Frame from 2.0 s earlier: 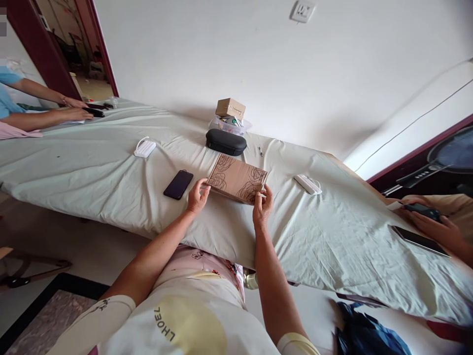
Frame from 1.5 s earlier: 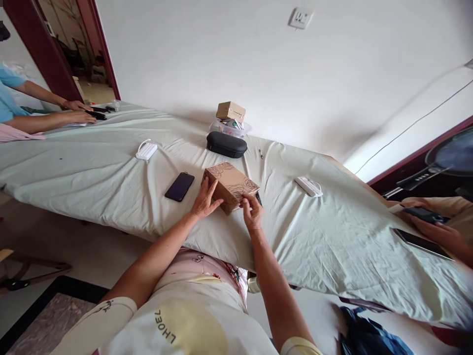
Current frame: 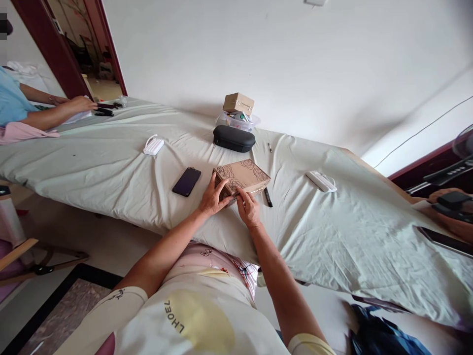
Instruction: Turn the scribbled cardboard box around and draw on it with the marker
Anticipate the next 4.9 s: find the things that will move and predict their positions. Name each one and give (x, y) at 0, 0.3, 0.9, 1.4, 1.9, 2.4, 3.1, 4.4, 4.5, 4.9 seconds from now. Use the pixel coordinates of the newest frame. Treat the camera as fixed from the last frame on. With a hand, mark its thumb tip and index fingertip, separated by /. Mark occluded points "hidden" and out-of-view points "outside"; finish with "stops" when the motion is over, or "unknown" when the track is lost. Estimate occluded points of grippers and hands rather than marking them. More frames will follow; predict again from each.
left hand: (232, 196)/(227, 179) (230, 195)/(227, 178) (228, 195)/(226, 176) (225, 201)/(224, 174) (221, 200)/(219, 172) (221, 186)/(217, 180) (221, 189)/(216, 177) (229, 191)/(233, 179) (229, 191)/(233, 179) (228, 183)/(228, 171)
right hand: (238, 196)/(235, 187) (261, 190)/(262, 182) (260, 193)/(273, 181) (257, 195)/(267, 183) (258, 196)/(265, 183) (273, 189)/(275, 184) (260, 189)/(270, 177) (258, 191)/(258, 176) (262, 191)/(266, 176) (258, 192)/(268, 176)

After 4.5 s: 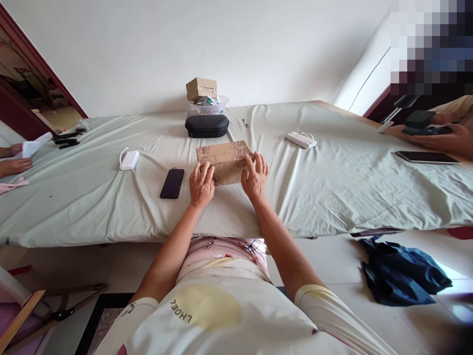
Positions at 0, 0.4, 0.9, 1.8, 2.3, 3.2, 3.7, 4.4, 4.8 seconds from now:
black marker: hidden hidden hidden (254, 173) (230, 168) (213, 183) (218, 183) (212, 185) (212, 184)
left hand: (215, 181)/(214, 168) (210, 173)/(207, 162) (202, 168)/(202, 161) (204, 178)/(200, 161) (205, 181)/(204, 177) (204, 181)/(204, 183) stops
right hand: (245, 169)/(244, 155) (242, 172)/(246, 154) (241, 171)/(245, 155) (251, 176)/(255, 169) (230, 178)/(227, 169) (214, 189)/(209, 184) (218, 187)/(214, 183) (215, 190)/(210, 188) (215, 190)/(210, 188)

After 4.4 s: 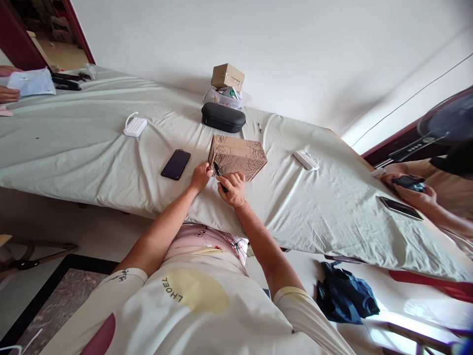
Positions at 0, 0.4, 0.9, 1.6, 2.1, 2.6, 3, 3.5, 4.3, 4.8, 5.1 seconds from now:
black marker: (220, 177) (220, 176) (227, 172) (266, 177) (260, 174) stops
dark smartphone with ring loop: (176, 164) (176, 164) (176, 164) (176, 164) (178, 162) (181, 162) (184, 149) (218, 161) (214, 161) (173, 161) (171, 166)
left hand: (209, 171)/(209, 171) (209, 171)/(208, 171) (210, 171)/(210, 171) (207, 169)/(208, 168) (178, 160)/(163, 157) (186, 172)/(171, 163) (191, 163)/(176, 156) (227, 179)/(203, 163) (220, 177)/(199, 163) (176, 174)/(164, 165) (176, 176)/(159, 167)
right hand: (219, 182)/(215, 178) (219, 182)/(215, 179) (226, 179)/(222, 174) (262, 175)/(262, 171) (254, 176)/(257, 172) (267, 174)/(269, 166) (274, 170)/(274, 165) (220, 199)/(219, 190) (221, 196)/(216, 187) (266, 170)/(265, 169) (259, 168)/(266, 157)

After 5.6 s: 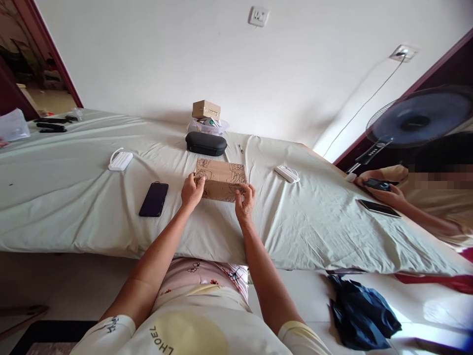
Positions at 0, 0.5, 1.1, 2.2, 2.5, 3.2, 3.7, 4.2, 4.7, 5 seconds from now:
scribbled cardboard box: (220, 179) (217, 179) (214, 179) (214, 180) (209, 180) (216, 181) (214, 180) (213, 180) (214, 180) (217, 182)
left hand: (202, 176)/(198, 174) (195, 195)/(194, 189) (196, 193)/(188, 181) (207, 199)/(212, 182) (216, 201)/(208, 182) (208, 196)/(211, 186) (204, 192)/(206, 183) (200, 189)/(196, 176) (205, 200)/(197, 188) (211, 201)/(199, 183)
right hand: (238, 191)/(239, 185) (227, 199)/(228, 200) (231, 198)/(230, 196) (230, 196)/(229, 185) (214, 205)/(209, 194) (228, 197)/(223, 187) (231, 197)/(230, 184) (227, 200)/(231, 184) (219, 203)/(226, 190) (219, 204)/(234, 186)

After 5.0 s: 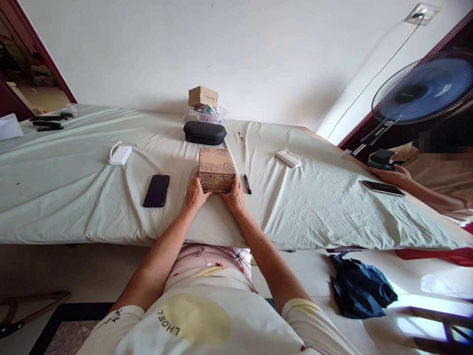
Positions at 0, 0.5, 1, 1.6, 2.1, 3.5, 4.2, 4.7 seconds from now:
left hand: (213, 190)/(199, 173) (205, 187)/(198, 175) (204, 187)/(197, 180) (206, 187)/(198, 181) (212, 184)/(194, 165) (202, 180)/(200, 167) (203, 188)/(196, 175) (203, 180)/(192, 169)
right hand: (220, 192)/(234, 174) (227, 192)/(230, 174) (223, 191)/(228, 178) (223, 185)/(227, 182) (214, 193)/(218, 188) (237, 183)/(239, 176) (235, 190)/(236, 185) (235, 185)/(238, 176)

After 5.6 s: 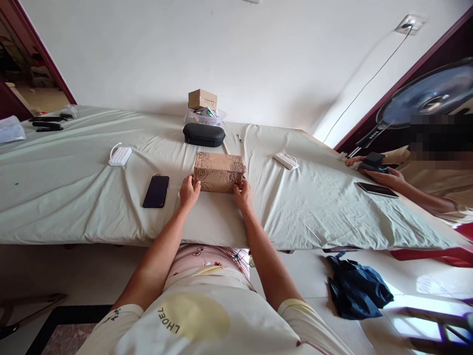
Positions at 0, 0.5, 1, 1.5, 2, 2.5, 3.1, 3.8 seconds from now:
scribbled cardboard box: (219, 172) (218, 172) (218, 171) (215, 170) (214, 169) (213, 170) (208, 172) (207, 171)
left hand: (197, 182)/(195, 178) (197, 187)/(194, 179) (210, 189)/(189, 171) (209, 186)/(186, 167) (198, 178)/(187, 169) (195, 183)/(190, 174) (200, 182)/(183, 169) (206, 181)/(187, 169)
right hand: (235, 185)/(238, 179) (232, 190)/(236, 181) (221, 186)/(240, 173) (225, 185)/(240, 171) (237, 182)/(238, 174) (233, 189)/(234, 180) (223, 191)/(226, 187) (214, 197)/(217, 197)

